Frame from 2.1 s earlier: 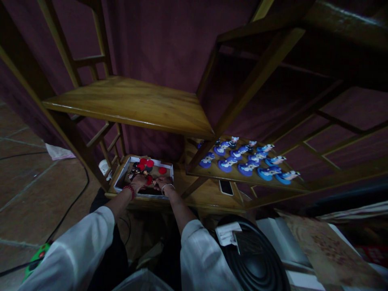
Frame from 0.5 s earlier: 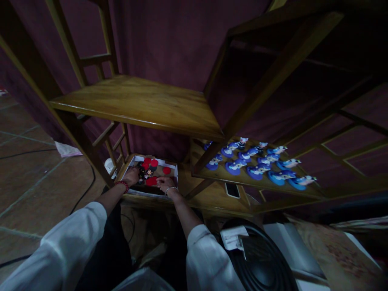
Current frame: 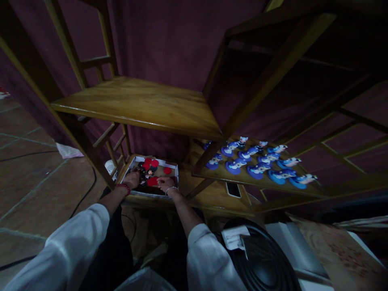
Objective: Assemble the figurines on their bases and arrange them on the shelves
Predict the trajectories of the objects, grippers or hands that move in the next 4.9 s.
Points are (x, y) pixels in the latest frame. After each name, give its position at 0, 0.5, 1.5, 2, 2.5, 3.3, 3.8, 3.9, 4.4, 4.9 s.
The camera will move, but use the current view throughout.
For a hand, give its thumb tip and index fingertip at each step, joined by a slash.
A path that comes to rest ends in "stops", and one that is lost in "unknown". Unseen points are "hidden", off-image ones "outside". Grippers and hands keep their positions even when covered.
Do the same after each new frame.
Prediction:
figurine with black hat and dark outfit: (150, 172) (150, 172) (150, 172) (150, 172) (150, 172) (150, 172) (150, 172) (150, 173) (159, 178) (162, 178)
left hand: (137, 180)/(139, 175) (137, 180)/(138, 177) (138, 181)/(141, 177) (146, 180)/(148, 176) (150, 181)/(154, 177) (145, 179)/(148, 178) (148, 181)/(151, 181) (148, 181)/(151, 182) (148, 174)/(151, 173) (154, 171)/(155, 170)
right hand: (158, 183)/(156, 181) (158, 182)/(155, 181) (158, 181)/(156, 181) (156, 182)/(154, 178) (154, 183)/(153, 177) (155, 182)/(155, 177) (149, 181)/(149, 177) (149, 181)/(149, 177) (157, 180)/(158, 175) (160, 177)/(161, 174)

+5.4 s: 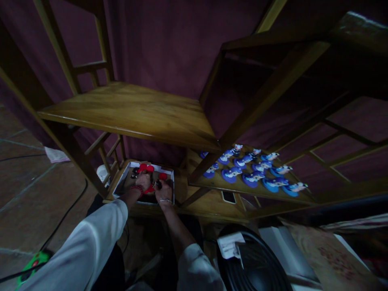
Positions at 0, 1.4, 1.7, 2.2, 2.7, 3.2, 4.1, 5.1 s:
left hand: (150, 179)/(152, 176) (152, 183)/(152, 178) (151, 188)/(151, 183) (150, 191)/(152, 182) (151, 191)/(151, 184) (151, 189)/(151, 183) (148, 186)/(153, 179) (145, 185)/(148, 177)

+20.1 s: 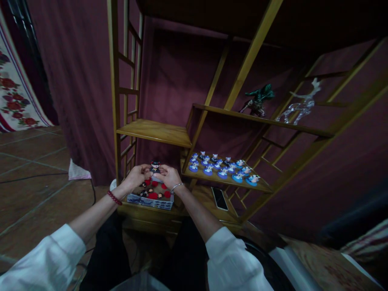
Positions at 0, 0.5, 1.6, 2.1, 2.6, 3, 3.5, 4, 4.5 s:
figurine with black hat and dark outfit: (155, 166) (153, 156) (151, 125) (150, 122) (150, 120) (149, 118) (147, 116) stops
round figurine base: (155, 172) (152, 163) (151, 132) (150, 128) (150, 125) (149, 123) (147, 122) stops
left hand: (154, 174)/(153, 168) (152, 164)/(151, 158) (149, 133)/(150, 132) (147, 129)/(149, 126) (144, 126)/(147, 124) (142, 126)/(148, 124) (143, 124)/(147, 121) stops
right hand: (154, 176)/(154, 169) (150, 165)/(152, 160) (148, 135)/(151, 129) (148, 131)/(150, 125) (149, 128)/(151, 124) (149, 125)/(151, 122) (145, 122)/(149, 120) stops

